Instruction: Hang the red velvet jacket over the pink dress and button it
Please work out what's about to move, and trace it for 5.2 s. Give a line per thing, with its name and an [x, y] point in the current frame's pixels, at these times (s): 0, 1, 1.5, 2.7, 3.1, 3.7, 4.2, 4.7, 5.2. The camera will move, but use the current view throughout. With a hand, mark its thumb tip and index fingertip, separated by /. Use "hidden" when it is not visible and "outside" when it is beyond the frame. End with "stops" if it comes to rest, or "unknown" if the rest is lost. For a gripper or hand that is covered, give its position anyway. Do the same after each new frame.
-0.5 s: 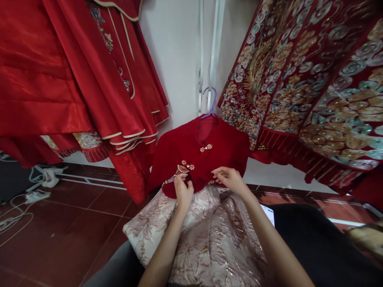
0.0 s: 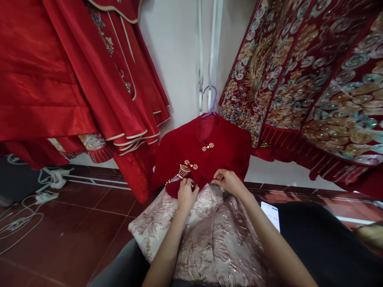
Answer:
left hand: [195, 186]/[194, 186] [202, 184]/[200, 179] [204, 184]/[204, 183] [207, 186]/[204, 182] [200, 181]/[198, 181] [207, 186]/[206, 185] [203, 180]/[199, 178] [189, 166]/[189, 165] [191, 164]/[191, 163]
right hand: [212, 182]/[214, 180] [204, 174]/[205, 173] [209, 177]/[207, 174] [206, 180]/[205, 177] [216, 169]/[215, 168] [210, 184]/[209, 182] [213, 186]/[211, 183] stops

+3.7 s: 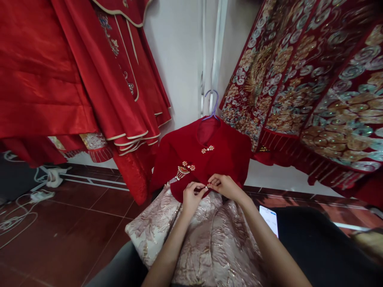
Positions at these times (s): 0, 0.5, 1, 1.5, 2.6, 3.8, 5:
red velvet jacket: [203, 159] [204, 159] [203, 159] [203, 159] [208, 163] [210, 135] hidden
left hand: [207, 188]/[206, 187] [203, 183]/[199, 180] [189, 168]/[189, 167] [192, 166]/[191, 165] [211, 150]/[212, 150] [171, 139]/[172, 130] unknown
right hand: [210, 187]/[209, 184] [213, 188]/[211, 186] [216, 189]/[213, 187] [215, 188]/[212, 186] [215, 175]/[214, 172] [234, 148]/[242, 140] unknown

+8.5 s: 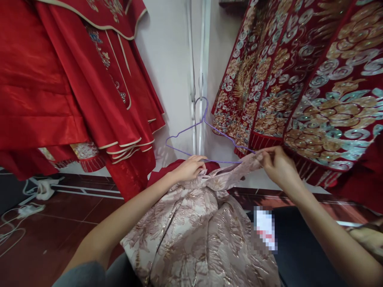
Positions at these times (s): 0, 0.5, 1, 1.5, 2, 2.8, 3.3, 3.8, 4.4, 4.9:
pink brocade dress: [199, 228] [201, 225] [198, 220] [198, 220] [198, 220] [199, 217] [199, 211] stops
left hand: [203, 169]/[205, 171] [195, 153]/[200, 152] [154, 150]/[158, 149] [154, 150]/[157, 149] [155, 146]/[158, 145] [156, 153]/[160, 151] [155, 179]/[161, 167] [157, 176]/[157, 174] [156, 170]/[155, 166] [158, 167]/[158, 168]
right hand: [263, 153]/[261, 151] [226, 139]/[227, 135] [230, 138]/[230, 138] [230, 137]/[231, 138] [230, 137]/[231, 137] [239, 135]/[237, 134] [225, 167]/[223, 168] [229, 169]/[225, 169] [242, 171]/[239, 172] unknown

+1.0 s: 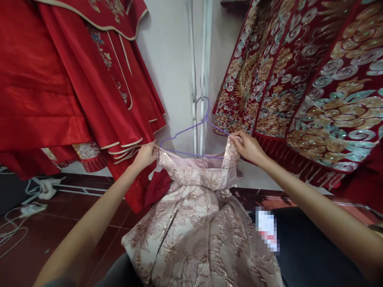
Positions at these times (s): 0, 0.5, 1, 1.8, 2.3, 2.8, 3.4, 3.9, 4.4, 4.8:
red velvet jacket: [158, 187] [158, 187] [158, 187] [158, 187] [158, 187] [162, 183] [162, 177] [160, 178] [161, 177] [207, 151]
pink brocade dress: [200, 222] [200, 221] [200, 222] [202, 218] [201, 213] stops
left hand: [155, 151]/[159, 150] [155, 150]/[159, 149] [156, 146]/[160, 145] [157, 153]/[161, 151] [156, 179]/[162, 168] [158, 176]/[158, 175] [157, 170]/[156, 166] [159, 167]/[159, 169] [163, 167]/[158, 168] [161, 142]/[158, 141]
right hand: [232, 138]/[231, 139] [232, 138]/[232, 138] [232, 138]/[233, 138] [241, 136]/[238, 134] [227, 168]/[224, 168] [230, 169]/[227, 170] [244, 171]/[241, 173] unknown

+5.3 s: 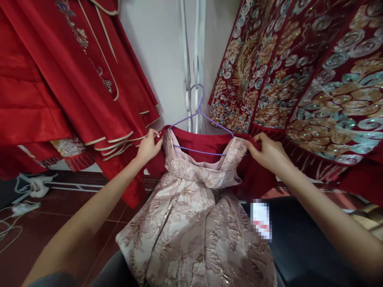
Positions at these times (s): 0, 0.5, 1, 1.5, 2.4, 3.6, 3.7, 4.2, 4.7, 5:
red velvet jacket: [202, 144] [209, 140] [200, 138] [203, 139] [200, 160] [200, 159] [201, 160] [198, 156] [199, 150] [200, 154]
left hand: [162, 138]/[159, 134] [180, 147]/[181, 145] [186, 147]/[185, 146] [189, 153]/[188, 151] [197, 152]/[197, 151] [197, 151]/[198, 151] [197, 155]/[196, 150] [178, 184]/[178, 185] [189, 178]/[194, 167] [199, 181]/[204, 177]
right hand: [244, 143]/[252, 143] [196, 150]/[198, 153] [201, 151]/[202, 142] [199, 154]/[199, 150] [200, 150]/[203, 143] [201, 150]/[203, 141] [203, 149]/[207, 142] [190, 178]/[192, 164] [207, 172]/[212, 168] [184, 172]/[184, 166]

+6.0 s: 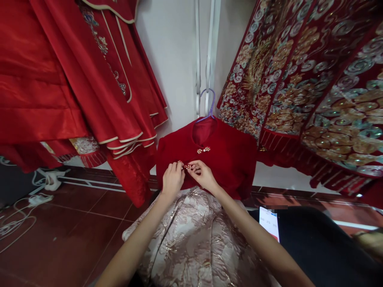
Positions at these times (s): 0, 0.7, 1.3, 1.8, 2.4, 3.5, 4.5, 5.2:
left hand: [182, 170]/[183, 167] [183, 169]/[184, 165] [178, 172]/[179, 169] [188, 186]/[184, 182] [185, 183]/[186, 181] [185, 183]/[184, 179] [187, 184]/[186, 183] [182, 172]/[185, 172]
right hand: [189, 170]/[190, 165] [187, 167]/[187, 165] [194, 170]/[192, 169] [201, 186]/[201, 182] [199, 190]/[202, 187] [190, 180]/[190, 179] [193, 187]/[192, 180] [199, 191]/[200, 186]

